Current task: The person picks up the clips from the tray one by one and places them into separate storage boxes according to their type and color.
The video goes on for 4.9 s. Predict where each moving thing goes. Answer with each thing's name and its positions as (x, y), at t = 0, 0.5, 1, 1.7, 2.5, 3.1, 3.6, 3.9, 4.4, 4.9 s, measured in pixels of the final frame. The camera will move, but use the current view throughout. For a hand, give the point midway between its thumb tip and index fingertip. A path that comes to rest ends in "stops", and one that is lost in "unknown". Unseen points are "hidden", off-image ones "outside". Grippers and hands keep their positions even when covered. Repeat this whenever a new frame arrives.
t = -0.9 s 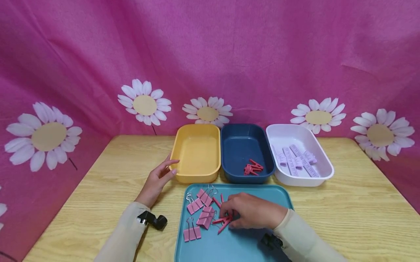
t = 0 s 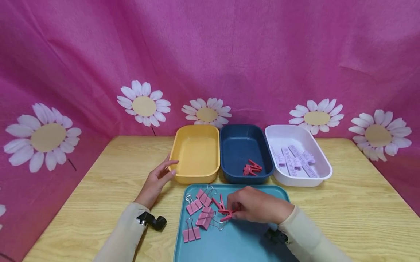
red clothespin: (227, 215) (229, 199) (231, 175) (233, 161) (244, 152) (250, 153) (253, 158) (250, 163) (243, 168) (239, 172)
right hand: (232, 212) (235, 199) (236, 176) (239, 162) (251, 155) (255, 156) (258, 159) (256, 163) (249, 166) (248, 166)

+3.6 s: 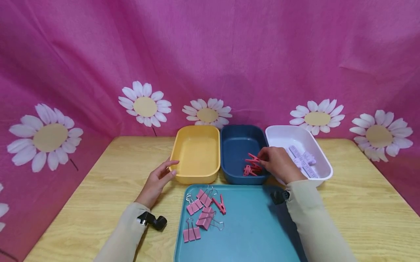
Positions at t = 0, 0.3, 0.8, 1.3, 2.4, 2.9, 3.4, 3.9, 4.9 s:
red clothespin: (253, 159) (251, 164) (244, 168) (240, 172) stops
right hand: (258, 159) (256, 163) (249, 166) (248, 166) (236, 164) (230, 186) (226, 199) (224, 207) (225, 212)

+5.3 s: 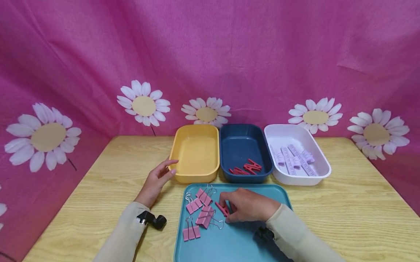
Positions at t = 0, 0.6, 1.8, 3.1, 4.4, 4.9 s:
red clothespin: (223, 208) (224, 206) (229, 180) (243, 148) (250, 150) (251, 151)
right hand: (226, 212) (227, 209) (232, 184) (246, 151) (252, 154) (254, 155)

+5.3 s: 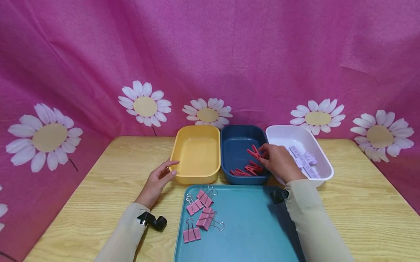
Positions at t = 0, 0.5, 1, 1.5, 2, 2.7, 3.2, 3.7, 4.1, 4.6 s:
red clothespin: (255, 153) (253, 161) (253, 167) stops

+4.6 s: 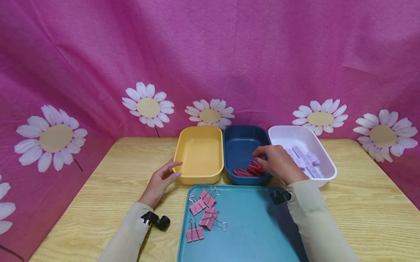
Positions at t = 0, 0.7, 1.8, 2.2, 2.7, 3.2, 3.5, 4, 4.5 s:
right hand: (254, 158) (247, 160) (234, 165) (226, 171) (218, 181) (210, 196) (205, 206) (205, 217) (204, 220)

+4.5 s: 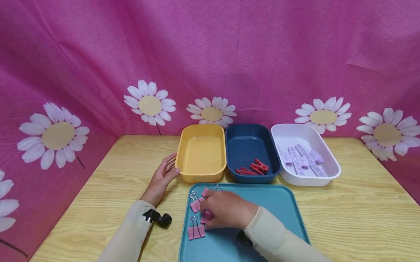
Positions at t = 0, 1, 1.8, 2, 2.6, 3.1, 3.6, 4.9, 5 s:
pink binder clip: (207, 217) (207, 218) (207, 218) (208, 216) (211, 207) (212, 200) (215, 193) (213, 171) (213, 169)
right hand: (206, 218) (206, 220) (207, 217) (208, 216) (209, 208) (211, 205) (210, 199) (210, 174) (210, 172)

